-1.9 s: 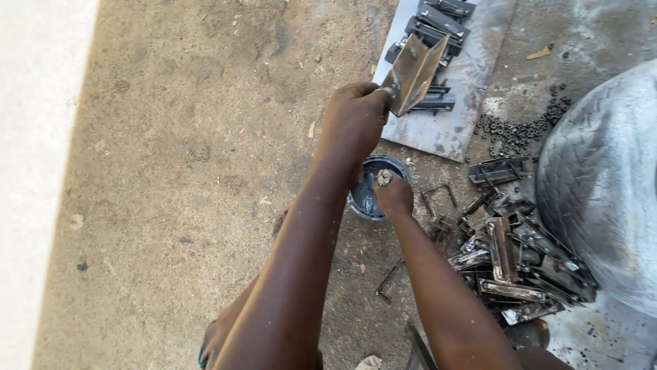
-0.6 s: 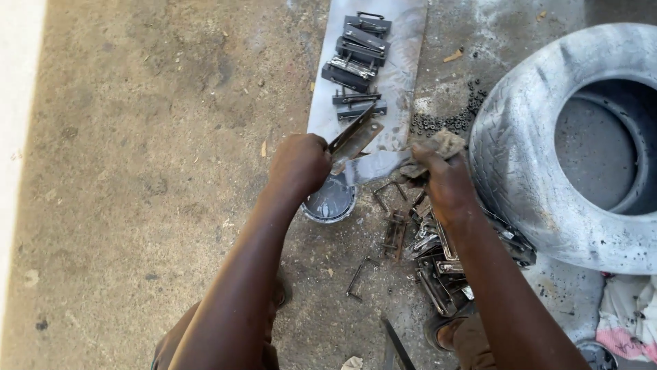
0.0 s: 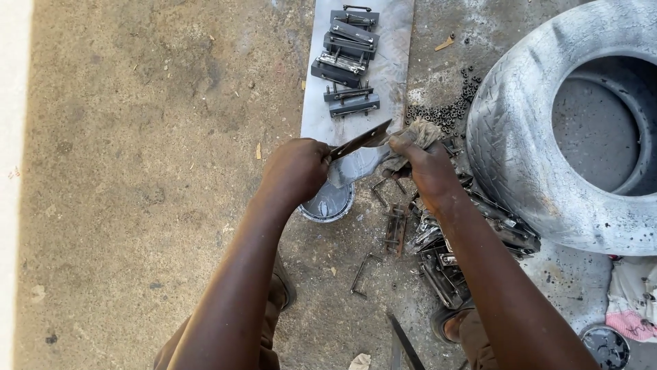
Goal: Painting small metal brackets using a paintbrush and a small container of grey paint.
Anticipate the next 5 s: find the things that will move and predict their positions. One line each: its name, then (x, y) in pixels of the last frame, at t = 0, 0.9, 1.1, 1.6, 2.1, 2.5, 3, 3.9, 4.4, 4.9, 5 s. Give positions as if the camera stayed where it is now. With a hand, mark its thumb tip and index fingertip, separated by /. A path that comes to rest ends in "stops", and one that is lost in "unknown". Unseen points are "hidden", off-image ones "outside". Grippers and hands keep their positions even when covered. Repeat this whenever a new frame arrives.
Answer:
paintbrush with rag-wrapped handle: (385, 154) (439, 127) (402, 141) (471, 125) (469, 121) (457, 121) (422, 137) (486, 105) (408, 126) (392, 128) (405, 120)
left hand: (322, 163)/(327, 157) (325, 157)/(330, 153) (326, 161)/(333, 156) (323, 157)/(330, 148) (318, 152)/(327, 142) (321, 147)/(328, 137) (328, 155)/(335, 145) (333, 145)/(331, 155) (329, 133)/(335, 135) stops
right hand: (390, 140)/(389, 144) (448, 113)/(448, 123) (402, 140)/(408, 144) (489, 109)/(497, 112) (485, 106)/(485, 108) (477, 106)/(476, 105) (429, 118)/(429, 116) (496, 98)/(497, 95) (425, 122)/(423, 113) (396, 139)/(393, 130) (410, 114)/(406, 120)

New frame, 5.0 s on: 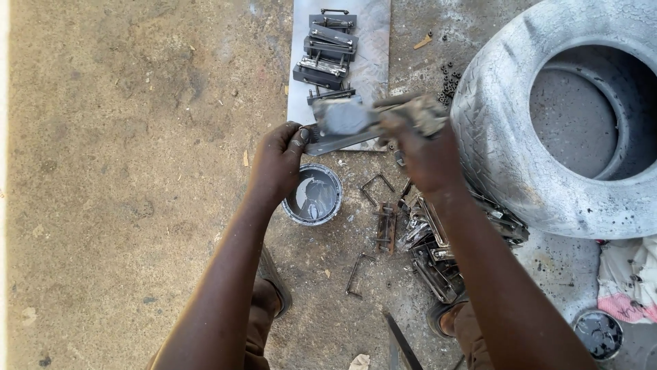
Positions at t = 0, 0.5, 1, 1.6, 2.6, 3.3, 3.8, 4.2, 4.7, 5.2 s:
metal angle bracket with holes: (342, 138) (351, 130) (342, 129) (339, 135) (327, 111) (349, 136) (347, 136) (351, 135) stops
paintbrush with rag-wrapped handle: (375, 117) (439, 103) (451, 95) (444, 131) (469, 93) (385, 115) (385, 117) (394, 115) (443, 108) (451, 111)
left hand: (302, 133)/(311, 136) (301, 125)/(313, 132) (296, 126)/(304, 138) (295, 125)/(299, 137) (278, 115)/(292, 122) (308, 126)/(320, 135) stops
right hand: (378, 110)/(376, 117) (447, 92)/(449, 95) (460, 98)/(459, 84) (448, 141)/(439, 127) (493, 96)/(478, 85) (397, 111)/(394, 111) (397, 114)/(396, 106) (401, 110)/(405, 104) (458, 101)/(464, 99) (460, 99)/(468, 100)

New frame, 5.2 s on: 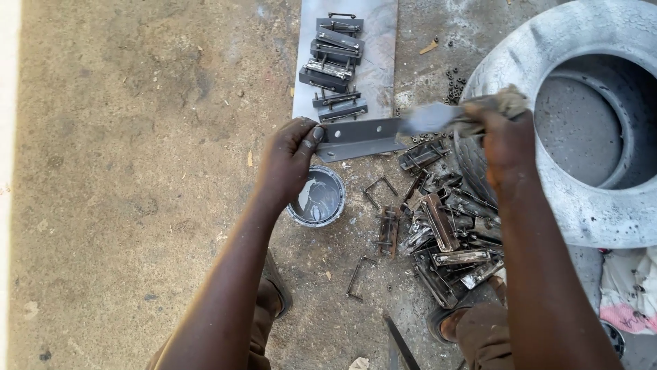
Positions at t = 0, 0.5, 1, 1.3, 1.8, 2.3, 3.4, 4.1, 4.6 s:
metal angle bracket with holes: (359, 138) (364, 137) (341, 125) (354, 121) (336, 107) (330, 94) (308, 127) (334, 145) (349, 158)
paintbrush with rag-wrapped handle: (458, 115) (407, 138) (413, 108) (379, 131) (448, 100) (380, 129) (401, 149) (384, 166) (393, 166)
left hand: (316, 129)/(324, 132) (325, 134)/(332, 140) (305, 146)/(310, 152) (316, 149)/(314, 153) (308, 145)/(305, 147) (308, 141)/(301, 144) (305, 136)/(311, 145) (329, 155)/(336, 168) (342, 162)/(341, 173)
right hand: (467, 103)/(475, 105) (420, 121)/(428, 123) (425, 106)/(427, 93) (388, 128)/(385, 117) (457, 100)/(454, 94) (399, 138)/(393, 121) (387, 148)/(390, 150) (360, 167)/(350, 172) (368, 170)/(360, 158)

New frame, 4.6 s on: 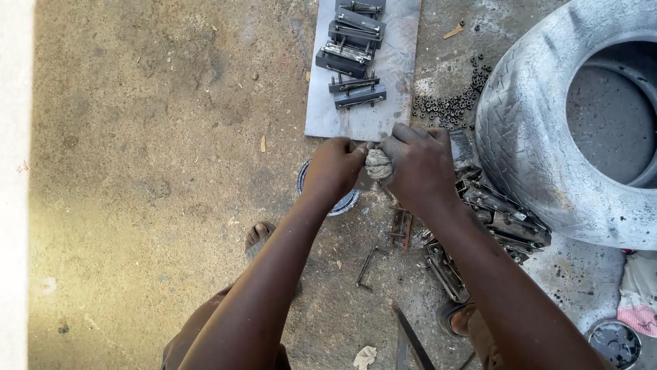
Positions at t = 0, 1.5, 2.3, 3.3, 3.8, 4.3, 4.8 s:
metal angle bracket with holes: (370, 147) (367, 131) (367, 133) (341, 110) (361, 109) (358, 111) (357, 129)
paintbrush with rag-wrapped handle: (416, 156) (405, 115) (407, 123) (430, 173) (393, 253) (374, 265) (463, 186)
thin square metal U-bolt: (365, 266) (365, 266) (365, 266) (365, 266) (365, 266) (363, 263) (437, 169)
left hand: (362, 151)/(360, 162) (334, 137)/(336, 130) (336, 128)/(338, 121) (308, 119)/(309, 113) (325, 119)/(328, 115) (321, 117)/(326, 109) (320, 107)/(327, 102)
right hand: (388, 160)/(382, 148) (415, 103)/(416, 108) (413, 107)/(417, 111) (418, 161)/(418, 156) (380, 248)/(392, 252) (369, 266)/(369, 272) (442, 169)/(448, 164)

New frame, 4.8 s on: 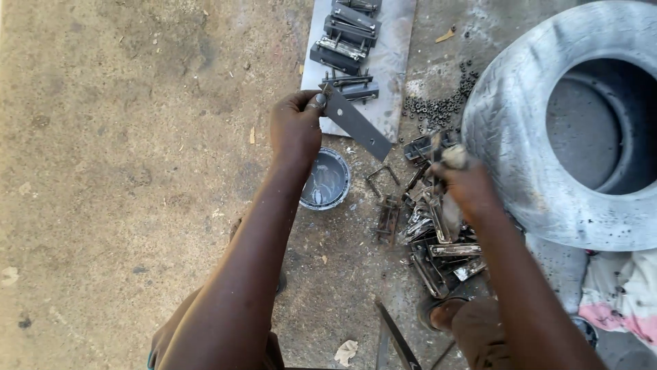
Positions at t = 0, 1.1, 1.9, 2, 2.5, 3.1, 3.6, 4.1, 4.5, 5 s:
metal angle bracket with holes: (356, 123) (361, 154) (342, 147) (344, 150) (339, 155) (348, 154) (350, 151) (347, 150) (348, 149) (346, 166)
paintbrush with rag-wrapped handle: (452, 185) (447, 164) (379, 240) (372, 227) (372, 204) (441, 188) (450, 200) (451, 208) (447, 208) (424, 212)
thin square metal U-bolt: (435, 164) (446, 144) (364, 225) (370, 234) stops
square metal U-bolt with long prongs: (379, 172) (379, 172) (379, 172) (379, 172) (379, 175) (415, 147) (436, 162) (427, 179) (423, 180) (398, 179)
left hand: (321, 99)/(328, 95) (341, 111)/(347, 108) (320, 108)/(327, 107) (321, 111)/(328, 112) (319, 120)/(325, 120) (332, 109)/(339, 114) (326, 105)/(331, 104) (325, 100)/(332, 101) (326, 100)/(334, 101) (335, 119)/(339, 120)
right hand: (433, 167)/(438, 164) (433, 138)/(421, 130) (369, 217)/(369, 227) (366, 219)/(367, 227) (367, 190)/(364, 194) (423, 171)/(424, 175) (425, 190)/(424, 173) (424, 209)/(420, 184) (422, 209)/(419, 191) (397, 202)/(396, 201)

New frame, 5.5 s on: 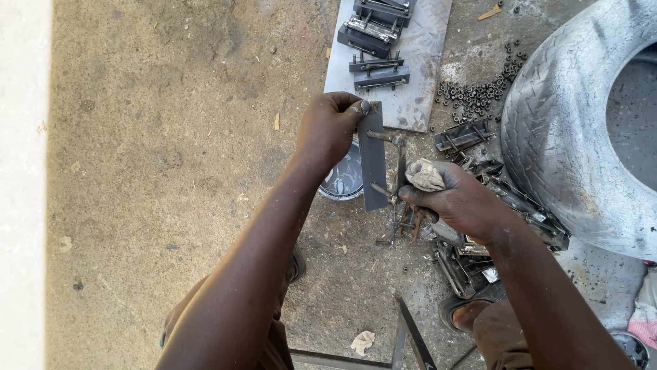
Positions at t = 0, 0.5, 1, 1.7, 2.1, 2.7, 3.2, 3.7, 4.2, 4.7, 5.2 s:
metal angle bracket with holes: (373, 155) (382, 147) (382, 105) (401, 125) (433, 148) (424, 155) (418, 147) (422, 147) (381, 119) (367, 106) (350, 94)
paintbrush with rag-wrapped handle: (436, 206) (422, 179) (417, 187) (445, 174) (457, 170) (449, 172) (457, 175) (467, 181) (491, 133) (452, 142) (447, 152)
square metal U-bolt with long prongs: (399, 170) (390, 148) (382, 99) (407, 114) (456, 162) (453, 172) (445, 170) (449, 169) (392, 123) (374, 110) (359, 99)
left hand: (363, 105)/(369, 106) (356, 106)/(360, 110) (329, 100)/(332, 102) (356, 113)/(354, 125) (411, 179)/(405, 147) (428, 213)/(431, 142) (429, 199)/(429, 135) (426, 200)/(433, 135) (413, 153)/(366, 100) (399, 126)/(346, 89) (381, 122)/(328, 78)
right hand: (403, 188)/(409, 195) (403, 170)/(423, 153) (405, 161)/(411, 141) (428, 149)/(431, 148) (443, 162)/(462, 142) (433, 165)/(449, 146) (429, 153)/(431, 162) (435, 142)/(439, 158) (509, 97)/(484, 127) (457, 119)/(457, 137) (453, 133)/(456, 144)

